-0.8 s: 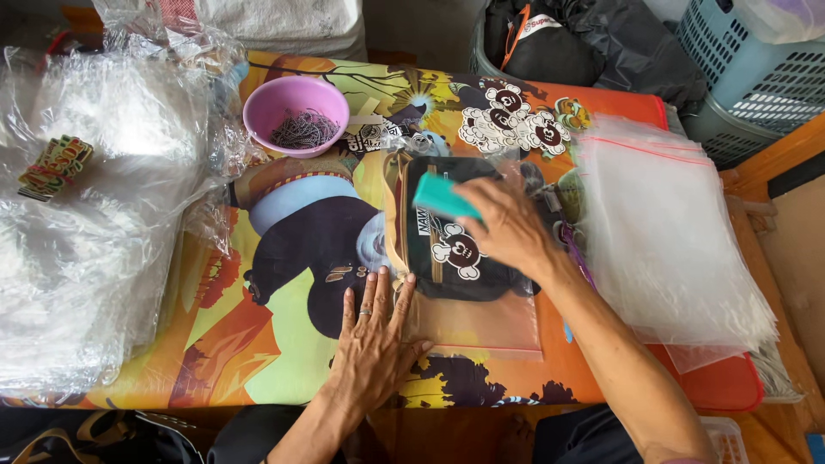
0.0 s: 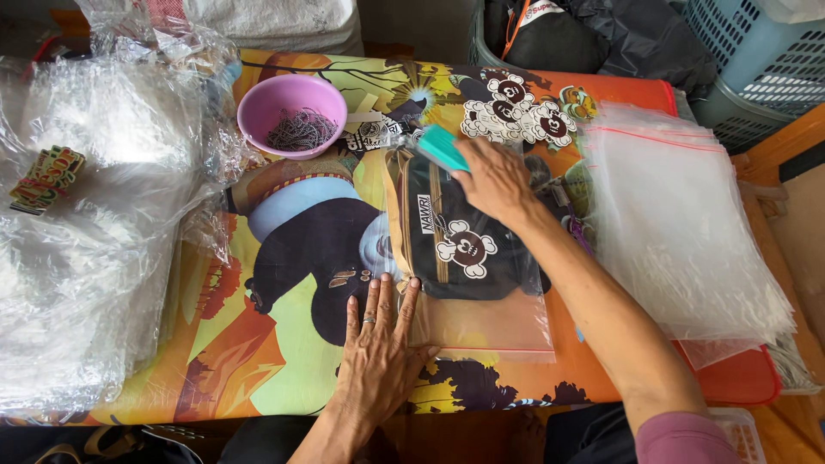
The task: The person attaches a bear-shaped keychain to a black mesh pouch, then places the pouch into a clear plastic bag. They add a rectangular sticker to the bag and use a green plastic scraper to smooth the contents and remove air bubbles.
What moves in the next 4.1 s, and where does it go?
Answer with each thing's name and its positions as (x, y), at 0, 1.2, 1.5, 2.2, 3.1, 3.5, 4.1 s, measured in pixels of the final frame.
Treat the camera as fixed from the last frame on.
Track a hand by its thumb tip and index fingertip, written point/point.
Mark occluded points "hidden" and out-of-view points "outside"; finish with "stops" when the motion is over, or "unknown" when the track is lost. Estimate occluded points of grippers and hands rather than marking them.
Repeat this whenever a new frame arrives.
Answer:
green plastic scraper: (445, 150) (585, 193) (574, 192) (585, 202) stops
left hand: (437, 347)/(415, 283) (440, 346)/(414, 281) (438, 346)/(414, 281) (500, 422)/(500, 341) (437, 356)/(445, 354) (459, 363)/(465, 360) (485, 390)/(483, 355)
right hand: (459, 171)/(458, 141) (565, 210)/(592, 189) (553, 210)/(574, 192) (518, 168)/(531, 140) (531, 367)/(535, 359) (533, 368)/(534, 367) (542, 369)/(521, 353)

